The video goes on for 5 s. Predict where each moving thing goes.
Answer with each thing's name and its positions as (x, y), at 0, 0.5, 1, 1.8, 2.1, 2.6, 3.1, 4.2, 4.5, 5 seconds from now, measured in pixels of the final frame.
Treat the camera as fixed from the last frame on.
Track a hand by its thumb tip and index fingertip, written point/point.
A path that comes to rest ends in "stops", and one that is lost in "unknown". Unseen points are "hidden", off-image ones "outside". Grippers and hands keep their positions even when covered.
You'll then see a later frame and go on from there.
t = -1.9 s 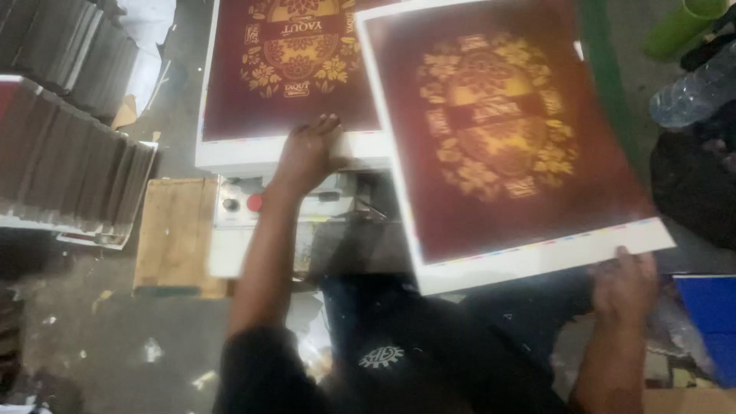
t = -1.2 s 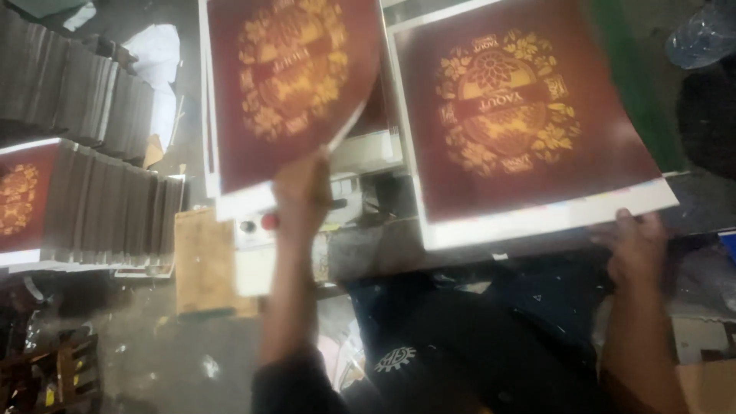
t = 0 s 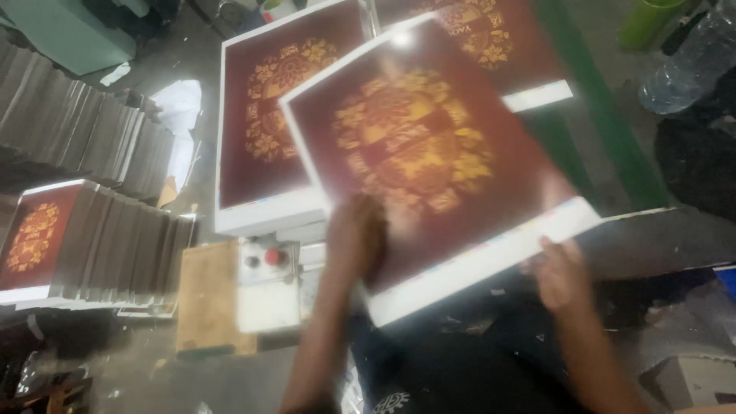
maroon and gold printed sheet: (414, 144) (500, 144) (478, 130) (498, 44) (498, 44) (498, 44) (498, 44) hidden hidden hidden
maroon and gold printed sheet: (276, 86) (276, 86) (278, 113) (379, 138) (426, 142) (510, 155) (508, 162) (435, 86) stops
maroon and gold printed sheet: hidden hidden hidden (288, 80) (288, 80) (288, 80) (263, 124) (328, 213) (427, 173) (498, 180)
left hand: (382, 217)/(378, 216) (340, 197)/(325, 171) (316, 194)/(316, 191) (485, 266)/(479, 254) (403, 213)/(401, 203) (354, 204)/(340, 174) (317, 187)/(322, 188) (483, 293)/(474, 282) (390, 223)/(389, 217) (346, 205)/(333, 183)
right hand: (543, 237)/(538, 233) (632, 262)/(632, 250) (594, 222)/(598, 211) (497, 240)/(484, 242) (567, 230)/(564, 221) (662, 263)/(665, 246) (668, 264)/(672, 250) (495, 256)/(483, 255) (582, 241)/(579, 235) (654, 270)/(661, 248)

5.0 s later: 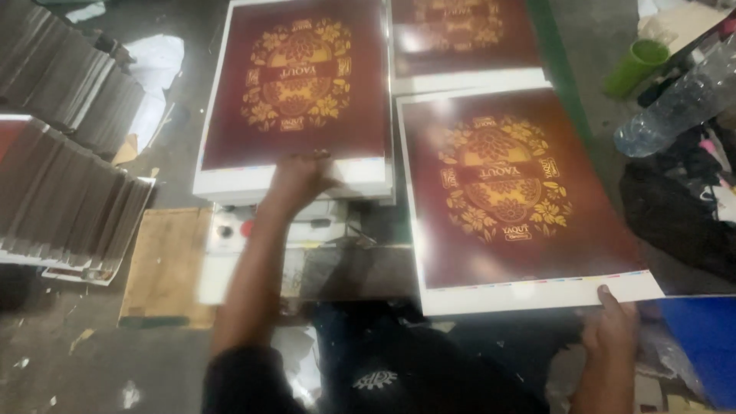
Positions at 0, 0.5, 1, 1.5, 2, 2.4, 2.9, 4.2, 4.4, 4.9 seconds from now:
maroon and gold printed sheet: (501, 178) (486, 156) (506, 118) (506, 118) (506, 118) (506, 118) hidden hidden hidden hidden
maroon and gold printed sheet: (297, 76) (299, 90) (347, 137) (419, 148) (502, 172) (485, 171) (463, 55) (463, 55) (463, 55) hidden
maroon and gold printed sheet: hidden hidden (268, 91) (268, 91) (268, 91) (300, 91) (321, 139) (505, 179) (500, 178) (487, 148)
maroon and gold printed sheet: hidden hidden hidden hidden hidden hidden (216, 130) (298, 75) (298, 72) (315, 109)
left hand: (338, 183)/(328, 159) (325, 168)/(327, 169) (425, 262)/(419, 257) (371, 188)/(363, 189) (340, 189)/(331, 158) (314, 154)/(315, 163) (376, 221)/(374, 217) (327, 173)/(322, 171) (308, 149)/(313, 155) (354, 207)/(355, 201)
right hand: (601, 288)/(609, 270) (567, 231)/(569, 227) (500, 249)/(496, 231) (537, 274)/(534, 263) (608, 295)/(608, 283) (585, 275)/(584, 262) (567, 236)/(564, 227) (611, 296)/(614, 279) (601, 290)/(598, 278) (572, 245)/(572, 237)

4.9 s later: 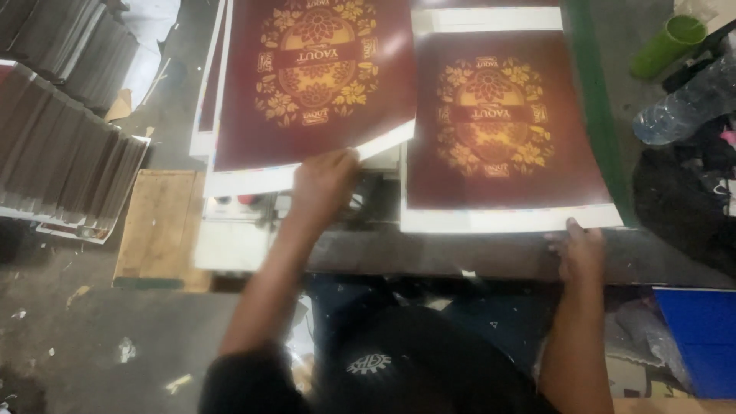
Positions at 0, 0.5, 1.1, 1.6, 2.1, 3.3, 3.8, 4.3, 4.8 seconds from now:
maroon and gold printed sheet: (495, 117) (481, 5) (481, 5) (481, 5) hidden hidden hidden hidden hidden
maroon and gold printed sheet: (317, 60) (370, 94) (479, 130) (510, 155) (491, 130) (490, 4) (490, 4) hidden hidden
maroon and gold printed sheet: (210, 86) (210, 86) (210, 86) (300, 27) (305, 49) (486, 127) (520, 156) (499, 131) (512, 93)
maroon and gold printed sheet: hidden hidden hidden hidden (206, 87) (206, 87) (306, 28) (315, 55) (359, 93)
left hand: (353, 167)/(354, 161) (454, 242)/(444, 233) (356, 162)/(348, 118) (333, 140)/(326, 137) (334, 150)/(334, 151) (366, 140)/(357, 120) (342, 135)/(340, 132) (354, 159)/(355, 154) (431, 228)/(425, 224)
right hand: (571, 223)/(572, 215) (482, 242)/(475, 228) (595, 259)/(594, 246) (619, 288)/(616, 279) (572, 242)/(573, 237) (594, 259)/(600, 242) (610, 282)/(614, 270) (575, 241)/(575, 236) (520, 249)/(521, 233)

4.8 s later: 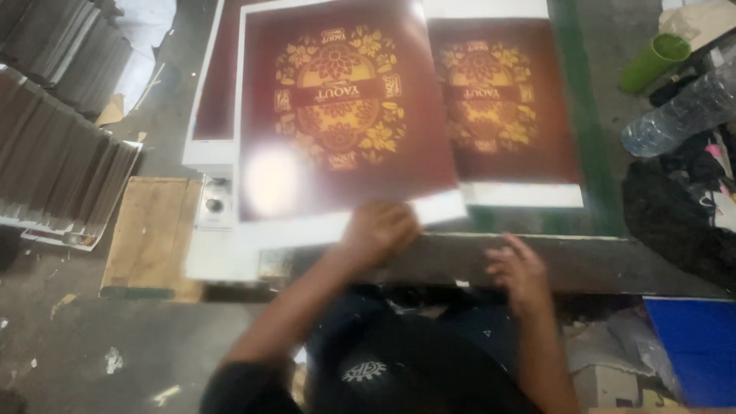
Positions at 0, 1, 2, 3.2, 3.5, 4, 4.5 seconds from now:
maroon and gold printed sheet: (338, 97) (491, 158) (450, 16) stops
maroon and gold printed sheet: (221, 69) (221, 69) (283, 52) (257, 91) (396, 111) (487, 151) (484, 115)
maroon and gold printed sheet: hidden hidden hidden (185, 102) (185, 102) (284, 63) (285, 74)
left hand: (415, 231)/(409, 226) (335, 174)/(329, 137) (330, 175)/(330, 147) (418, 213)/(417, 195) (391, 202)/(395, 189) (322, 176)/(323, 160) (328, 198)/(320, 185)
right hand: (504, 250)/(505, 235) (602, 290)/(605, 276) (559, 235)/(559, 225) (445, 207)/(436, 187) (523, 232)/(533, 217) (585, 269)/(597, 252) (566, 220)/(573, 209)

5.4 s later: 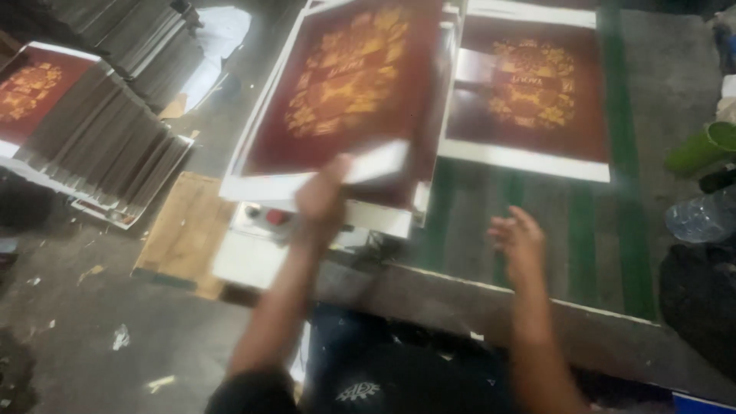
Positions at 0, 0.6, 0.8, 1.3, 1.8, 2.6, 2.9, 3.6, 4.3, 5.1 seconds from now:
maroon and gold printed sheet: (347, 74) (503, 168) (534, 199) (526, 156) (481, 77) (481, 77) (481, 77) hidden hidden hidden
maroon and gold printed sheet: (416, 173) (342, 94) (350, 97) (344, 106) (387, 139) (525, 204) (535, 221) (511, 138) (511, 138) hidden
maroon and gold printed sheet: hidden hidden hidden hidden (281, 106) (281, 106) (361, 93) (354, 76) (460, 156) (521, 201)
maroon and gold printed sheet: hidden hidden hidden hidden hidden hidden hidden hidden (333, 79) (361, 80)
left hand: (334, 176)/(346, 161) (399, 234)/(394, 197) (357, 219)/(363, 190) (357, 220)/(359, 206) (435, 265)/(434, 244) (393, 197)/(377, 166) (387, 181)/(375, 169) (352, 165)/(356, 161) (401, 207)/(403, 188) (352, 143)/(354, 143)
right hand: (509, 219)/(511, 207) (587, 300)/(594, 285) (611, 331)/(614, 322) (584, 248)/(585, 244) (500, 269)/(499, 256) (648, 295)/(638, 299) (642, 356)/(636, 362) (583, 255)/(584, 250) (553, 288)/(558, 276) (602, 337)/(609, 326)

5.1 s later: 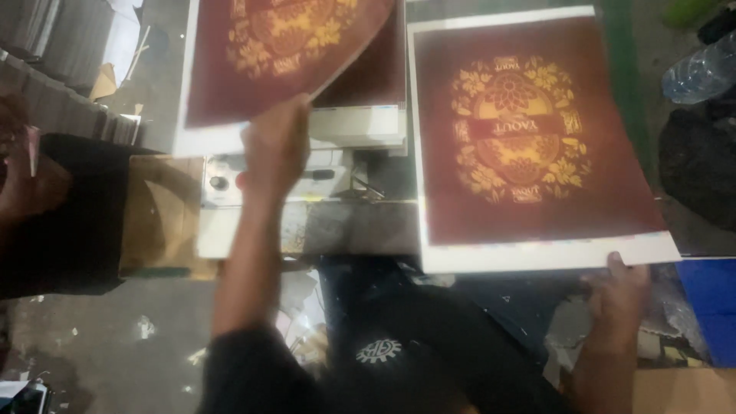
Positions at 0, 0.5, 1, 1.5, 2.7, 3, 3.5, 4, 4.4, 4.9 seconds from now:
maroon and gold printed sheet: (515, 129) (509, 61) (538, 3) hidden hidden hidden hidden hidden hidden hidden
maroon and gold printed sheet: (293, 21) (307, 27) (380, 70) (517, 92) outside stops
maroon and gold printed sheet: hidden hidden (236, 13) (236, 13) (326, 47) (368, 100) (463, 107) (524, 137) (514, 130) (507, 83)
maroon and gold printed sheet: hidden hidden hidden hidden (215, 76) (215, 76) (215, 76) outside (296, 5) (300, 38)
left hand: (306, 107)/(307, 107) (333, 147)/(336, 139) (457, 225)/(458, 213) (355, 146)/(340, 103) (359, 175)/(363, 169) (445, 242)/(440, 242) (375, 165)/(367, 151) (330, 135)/(320, 120) (327, 127)/(326, 129) (344, 162)/(334, 154)
right hand: (614, 253)/(620, 239) (582, 173)/(585, 166) (468, 224)/(459, 207) (611, 238)/(616, 221) (582, 194)/(591, 182) (502, 236)/(498, 220) (572, 238)/(575, 221) (619, 272)/(638, 246) (604, 252)/(609, 239) (588, 191)/(590, 185)

